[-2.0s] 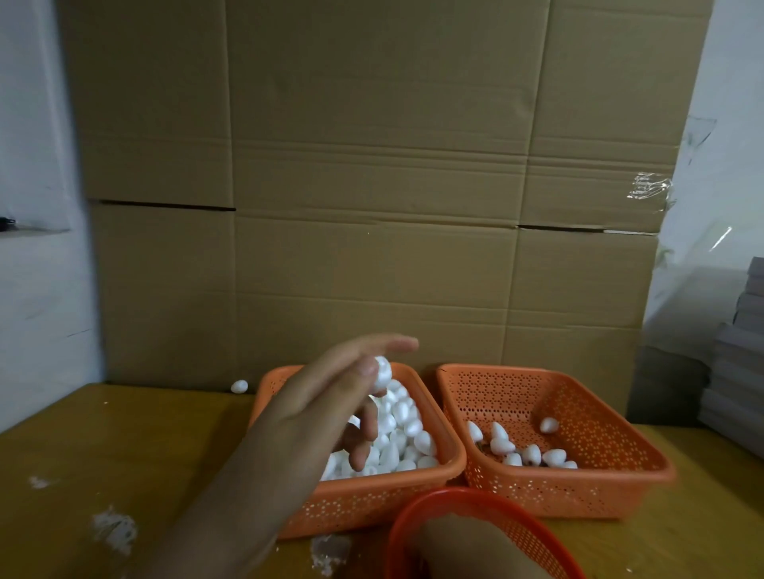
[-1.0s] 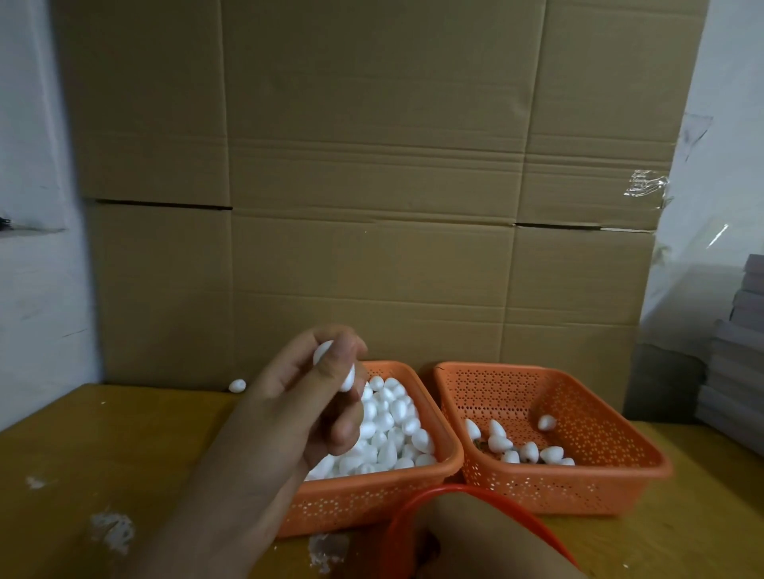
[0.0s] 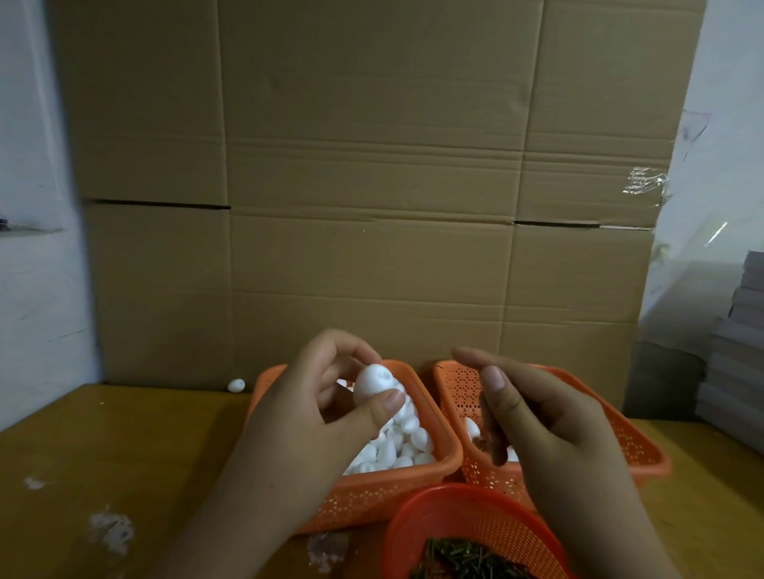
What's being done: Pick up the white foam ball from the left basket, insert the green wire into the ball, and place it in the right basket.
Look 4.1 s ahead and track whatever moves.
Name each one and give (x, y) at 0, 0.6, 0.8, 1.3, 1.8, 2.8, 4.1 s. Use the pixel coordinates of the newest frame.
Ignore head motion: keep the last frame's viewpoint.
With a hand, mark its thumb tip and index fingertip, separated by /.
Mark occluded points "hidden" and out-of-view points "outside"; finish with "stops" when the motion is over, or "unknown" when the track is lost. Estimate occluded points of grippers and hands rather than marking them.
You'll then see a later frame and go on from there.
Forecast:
white foam ball: (376, 386) (391, 398) (393, 398) (402, 411) (408, 419) (400, 412) (431, 396)
short green wire: hidden (430, 401) (432, 401) (431, 408) hidden hidden (423, 422)
left hand: (403, 397)/(387, 366) (421, 428)/(430, 380) (423, 429)/(431, 381) (443, 445)/(439, 387) (454, 451)/(437, 391) (441, 439)/(435, 390) (423, 419)/(437, 426)
right hand: (486, 381)/(449, 355) (446, 413)/(417, 402) (450, 409)/(422, 398) (431, 424)/(431, 421) (437, 422)/(429, 435) (432, 420)/(426, 434) (441, 409)/(428, 387)

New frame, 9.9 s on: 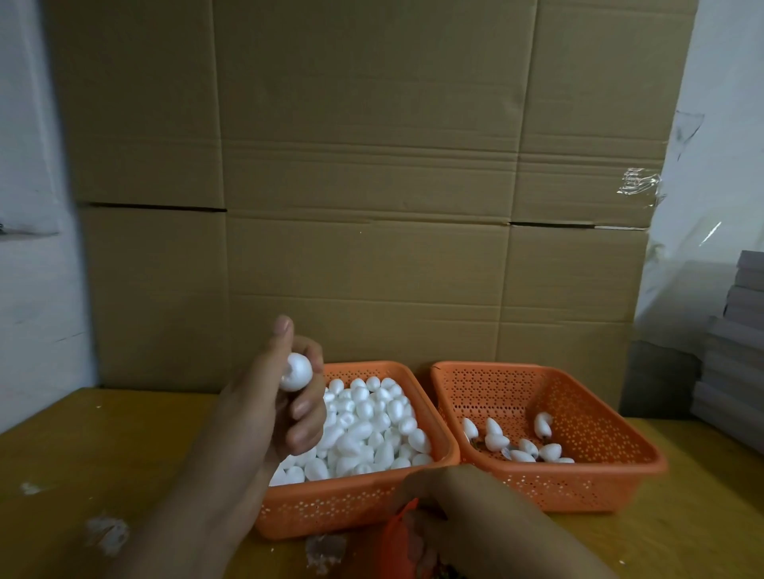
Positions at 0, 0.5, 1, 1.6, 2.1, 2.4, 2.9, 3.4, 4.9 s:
white foam ball: hidden hidden hidden (352, 362) (348, 368) (350, 360) (333, 366) (346, 356) (394, 342)

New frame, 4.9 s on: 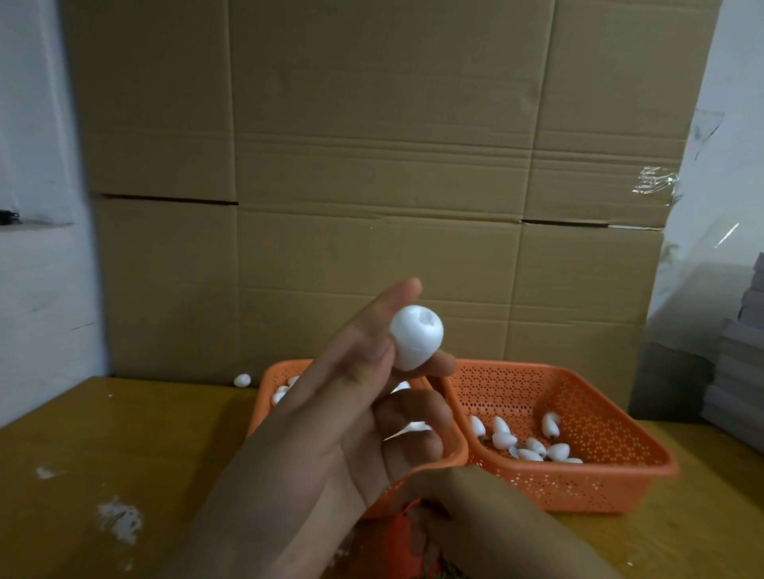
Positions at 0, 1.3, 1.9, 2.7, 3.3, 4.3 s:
white foam ball: (414, 335) (385, 352) (403, 358) (435, 375) (418, 368) (463, 364)
short green wire: hidden hidden (444, 384) (467, 384) (448, 378) (457, 398)
left hand: (392, 342)/(421, 290) (373, 336)/(426, 331) (377, 348)/(417, 314) (418, 365)/(444, 348) (403, 360)/(429, 359) (461, 410)/(494, 422)
right hand: (405, 491)/(375, 484) (442, 416)/(431, 401) (447, 394)/(440, 372) (460, 402)/(472, 372) (446, 413)/(460, 369) (479, 391)/(463, 330)

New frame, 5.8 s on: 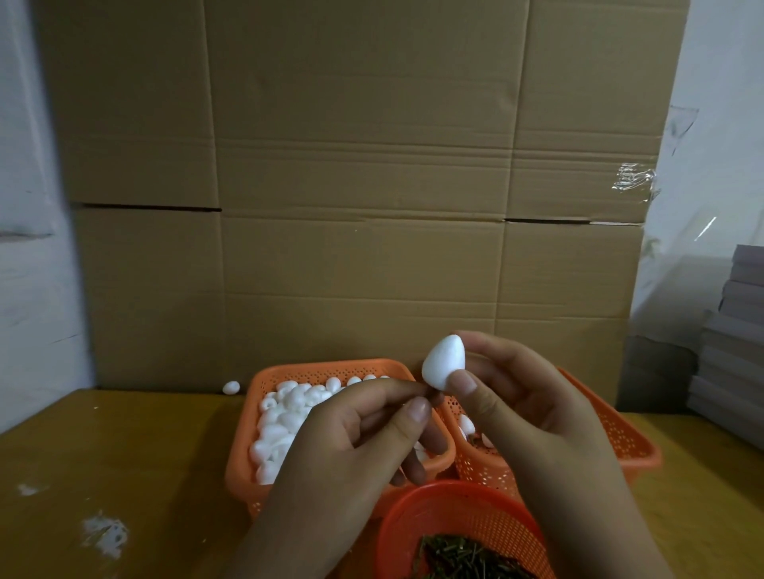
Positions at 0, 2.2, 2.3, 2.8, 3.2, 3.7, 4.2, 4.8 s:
white foam ball: hidden hidden hidden (328, 444) (333, 393) (353, 391) (385, 387) (371, 389)

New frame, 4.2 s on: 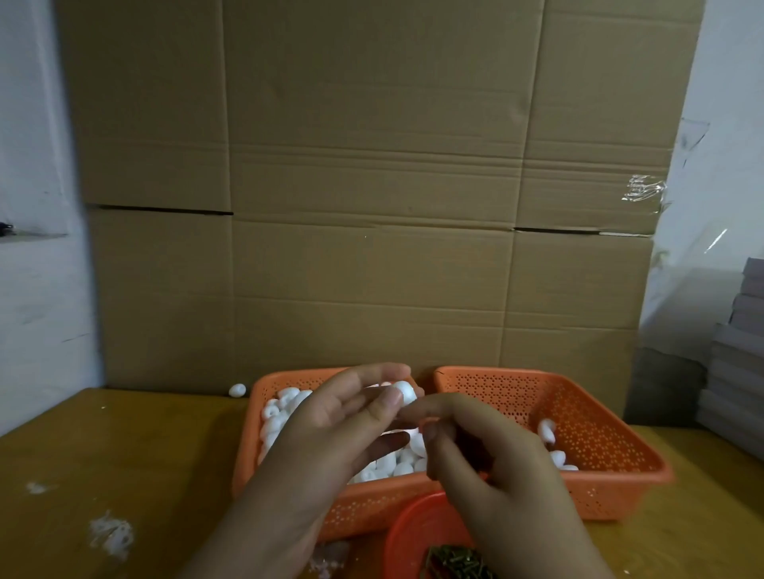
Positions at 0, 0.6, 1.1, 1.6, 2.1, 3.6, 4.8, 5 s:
white foam ball: (400, 395) (386, 397) (398, 406) (384, 389) (366, 397) (381, 380) (410, 396) (409, 399)
short green wire: hidden hidden hidden hidden hidden (467, 400) (439, 407) (434, 410)
left hand: (400, 391)/(416, 370) (406, 391)/(403, 382) (401, 388)/(420, 400) (375, 372)/(401, 370) (407, 389)/(399, 378) (387, 380)/(402, 360) (418, 404)/(419, 376) (410, 403)/(422, 369)
right hand: (419, 431)/(390, 424) (425, 442)/(400, 450) (426, 432)/(394, 393) (438, 426)/(413, 408) (442, 425)/(414, 406) (485, 385)/(478, 405) (439, 424)/(439, 396) (429, 422)/(420, 395)

